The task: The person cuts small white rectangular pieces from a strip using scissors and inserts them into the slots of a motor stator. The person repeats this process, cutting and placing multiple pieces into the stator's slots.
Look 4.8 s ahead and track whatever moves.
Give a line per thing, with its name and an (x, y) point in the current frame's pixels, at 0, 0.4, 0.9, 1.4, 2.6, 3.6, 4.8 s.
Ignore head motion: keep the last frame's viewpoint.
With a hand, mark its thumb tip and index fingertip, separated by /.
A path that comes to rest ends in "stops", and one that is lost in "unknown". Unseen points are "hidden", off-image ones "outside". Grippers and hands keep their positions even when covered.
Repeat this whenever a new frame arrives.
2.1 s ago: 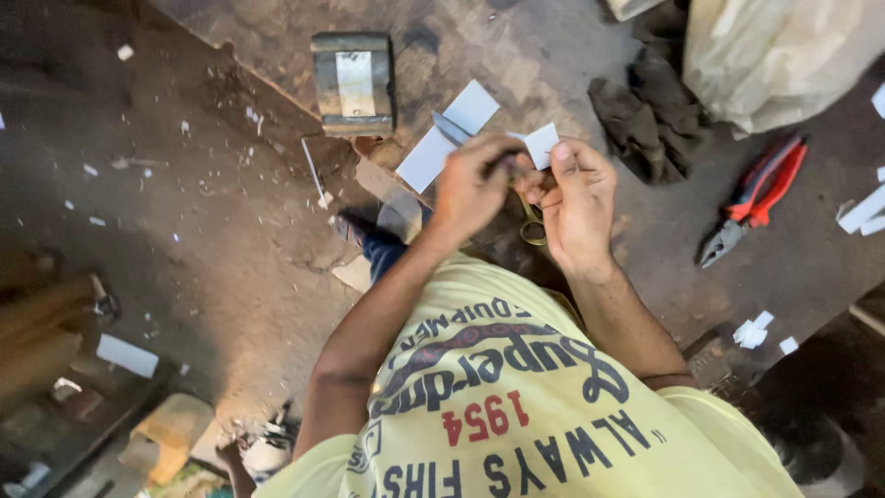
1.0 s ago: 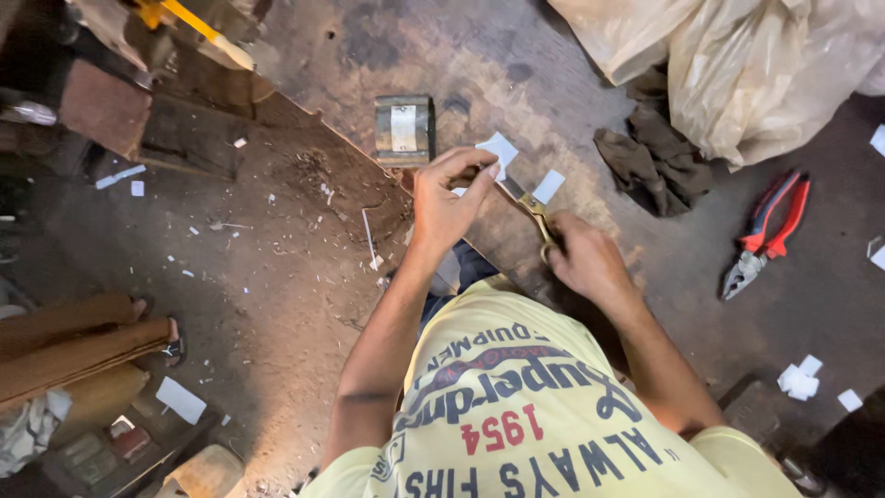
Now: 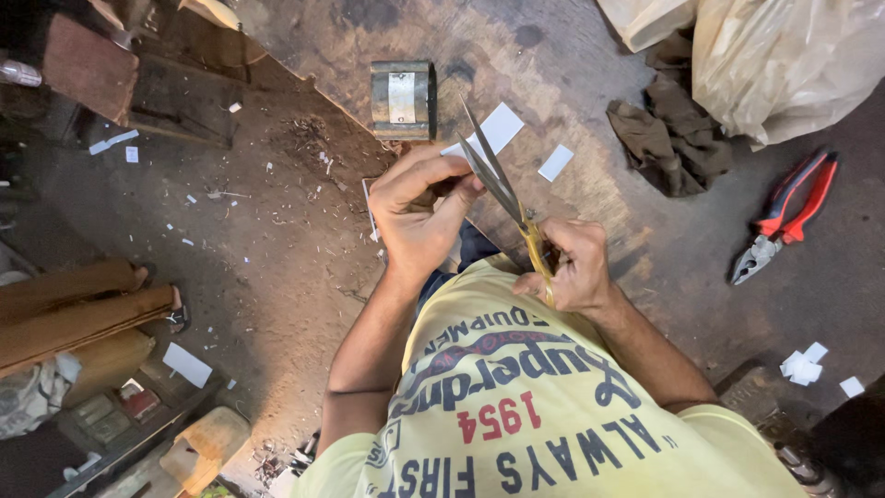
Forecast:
gold-handled scissors: (527, 230) (530, 233) (517, 217) (529, 211) (588, 161) stops
small white rectangular piece: (460, 156) (463, 155) (459, 143) (502, 186) (507, 218) (497, 220) (493, 225)
left hand: (476, 178)/(468, 166) (481, 181)/(472, 169) (475, 163)/(469, 150) (505, 189)/(502, 169) (480, 277)/(479, 273) (489, 303)/(500, 299) (467, 259)/(460, 243)
right hand: (514, 295)/(553, 258) (513, 291)/(548, 259) (506, 255)/(539, 253) (517, 262)/(553, 244) (514, 208)/(516, 206) (500, 214)/(501, 214) (501, 217)/(496, 212)

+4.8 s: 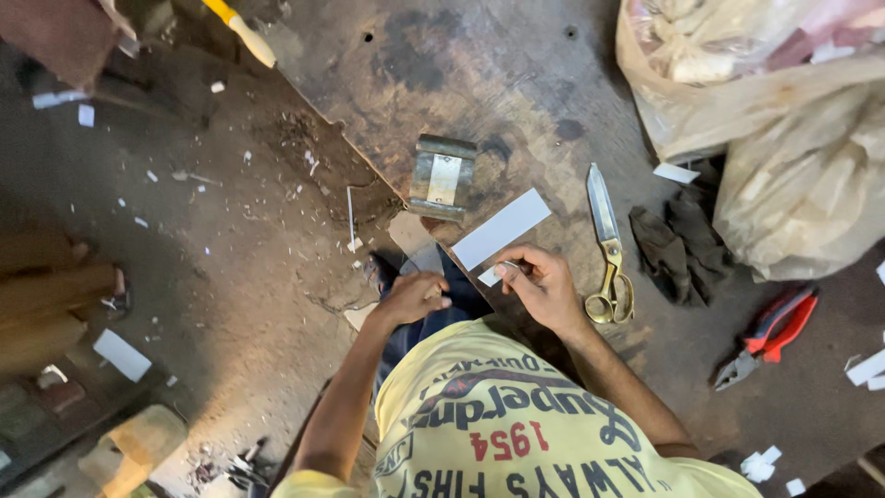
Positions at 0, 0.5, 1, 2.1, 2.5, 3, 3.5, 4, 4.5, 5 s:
metal motor stator: (444, 178) (444, 178) (444, 178) (448, 192) (472, 219) (469, 221) (468, 213) (462, 213) stops
small white rectangular piece: (492, 275) (476, 275) (480, 268) (536, 239) (511, 242) (500, 232) (500, 223) (496, 228) (489, 227) (488, 235)
left hand: (449, 302)/(444, 286) (462, 271)/(460, 260) (465, 271)/(467, 267) (463, 193)/(446, 162) (485, 229)/(466, 194) (477, 227)/(465, 193) (485, 207)/(472, 181) (483, 205)/(472, 180) (481, 206)/(470, 180) (473, 207)/(465, 180)
right hand: (501, 270)/(496, 264) (482, 291)/(483, 273) (485, 279)/(486, 273) (539, 247)/(544, 247) (516, 249)/(521, 249) (504, 236)/(509, 235) (505, 225)/(510, 226) (504, 235)/(507, 230) (494, 234)/(493, 227) (496, 241)/(496, 231)

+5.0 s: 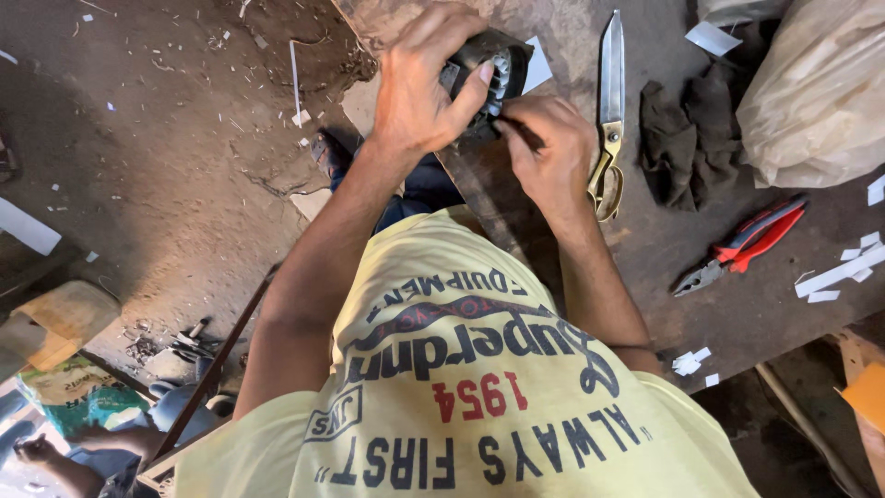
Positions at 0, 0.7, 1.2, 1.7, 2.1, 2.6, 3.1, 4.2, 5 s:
metal motor stator: (487, 80) (508, 78) (461, 92) (489, 99) (479, 90) (483, 86) (482, 85) (425, 19) (404, 49)
small white rectangular piece: (712, 39) (712, 39) (712, 39) (712, 39) (712, 39) (712, 39) (712, 39) (707, 61) (434, 166)
left hand: (485, 72)/(479, 25) (549, 63)/(514, 29) (469, 163)/(427, 78) (465, 150)/(411, 64) (464, 144)/(410, 57) (465, 141)/(413, 56) (454, 130)/(386, 41) (403, 17)/outside (426, 183)/(424, 172)
right hand: (504, 125)/(508, 111) (512, 134)/(539, 93) (553, 196)/(577, 160) (521, 188)/(541, 140) (519, 166)/(532, 115) (510, 172)/(520, 127) (527, 176)/(537, 128) (712, 81)/(735, 38) (467, 206)/(461, 190)

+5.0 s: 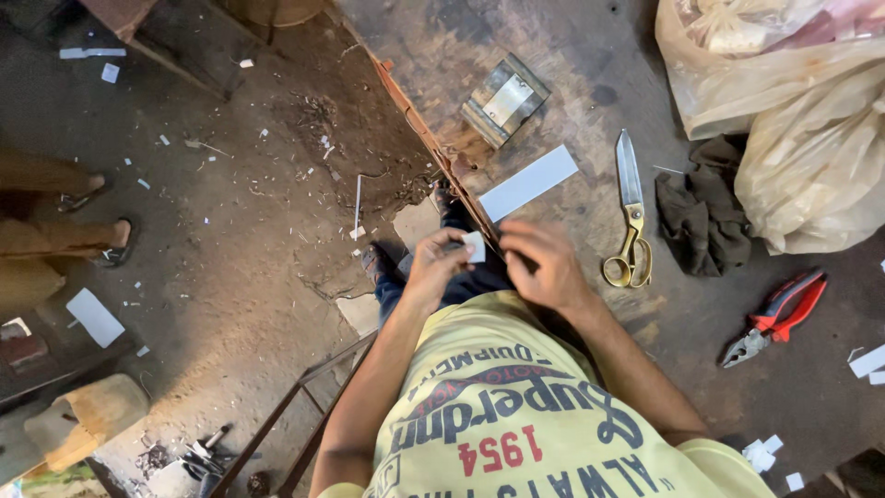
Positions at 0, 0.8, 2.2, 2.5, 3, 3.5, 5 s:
gold-handled scissors: (632, 214) (632, 214) (500, 259) (498, 257) (498, 257) (500, 258) (561, 239)
long white strip: (528, 183) (500, 190) (507, 188) (511, 185) (514, 185) (515, 188) (578, 198)
small white rectangular piece: (473, 246) (470, 216) (473, 230) (473, 233) (476, 237) (477, 231) (501, 232)
left hand: (473, 248)/(471, 240) (465, 214)/(460, 213) (469, 220)/(465, 219) (469, 221)/(465, 220) (473, 224)/(472, 222) (474, 217)/(472, 214) (507, 228)/(503, 220)
right hand: (512, 253)/(508, 239) (499, 250)/(496, 215) (529, 293)/(506, 312) (518, 292)/(502, 312) (496, 303)/(507, 318) (496, 307)/(511, 321) (550, 284)/(570, 291)

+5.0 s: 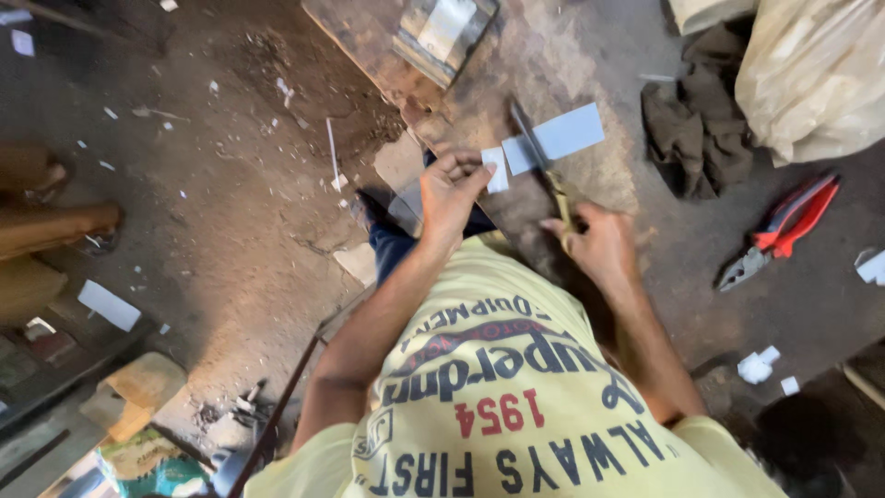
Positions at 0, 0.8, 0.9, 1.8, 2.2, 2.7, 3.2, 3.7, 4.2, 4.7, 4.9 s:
gold-handled scissors: (550, 180) (565, 155) stops
metal motor stator: (445, 30) (445, 30) (445, 30) (445, 30) (459, 84) (453, 140) (453, 121) (457, 119) (456, 114) (455, 107) (455, 107)
small white rectangular piece: (494, 170) (499, 180) hidden hidden hidden (430, 85) (422, 88) (422, 90) (422, 90) hidden hidden
small white rectangular piece: (496, 167) (541, 163) (540, 165) (536, 178) (539, 174) (497, 165) (472, 167) (471, 159) stops
left hand: (492, 172)/(487, 162) (503, 168)/(513, 165) (503, 170)/(516, 163) (496, 72)/outside (497, 101)/(460, 44) (465, 126)/(435, 89) (463, 127)/(429, 87) (462, 127)/(428, 91) (460, 125)/(427, 89) (458, 120)/(430, 85) (458, 117)/(430, 81)
right hand: (550, 227)/(574, 230) (545, 186)/(551, 167) (544, 187)/(549, 170) (538, 189)/(544, 181) (536, 190)/(543, 174) (508, 174)/(511, 169) (482, 172)/(488, 172) (479, 159)/(486, 164) (473, 160)/(479, 160) (484, 162)/(486, 155) (476, 164)/(477, 157)

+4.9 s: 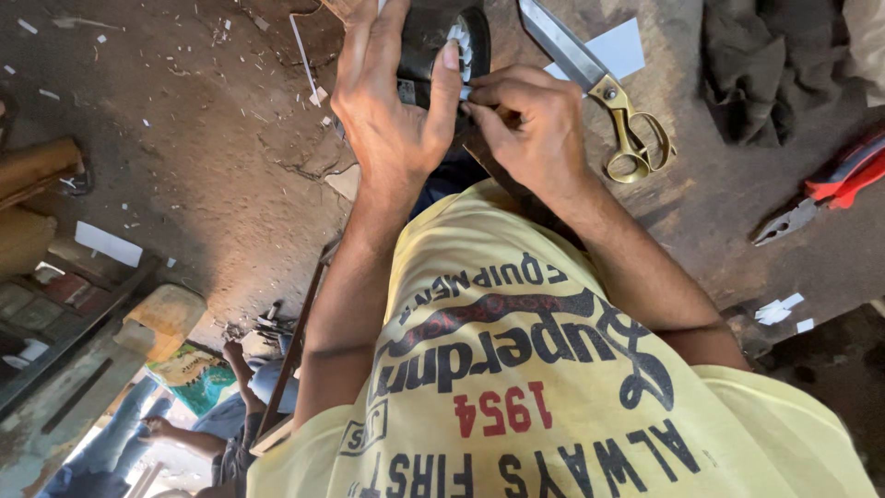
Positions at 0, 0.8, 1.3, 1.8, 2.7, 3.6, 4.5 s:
metal motor stator: (442, 50) (440, 60) (439, 96) (421, 59) (389, 41) (395, 26) (435, 31)
small white rectangular piece: hidden hidden hidden (352, 42) (339, 74) (366, 61) (346, 73)
small white rectangular piece: (466, 93) hidden hidden hidden (511, 80) (460, 56) hidden
left hand: (449, 48)/outside (452, 55)/outside (481, 77)/(400, 9) (448, 99)/(361, 22) (399, 142)/(321, 62) (397, 108)/(344, 36) (414, 130)/(344, 50)
right hand: (476, 107)/(477, 97) (479, 106)/(477, 96) (488, 86)/(486, 76) (500, 121)/(500, 80) (512, 151)/(529, 105) (468, 119)/(473, 48) (496, 158)/(497, 96)

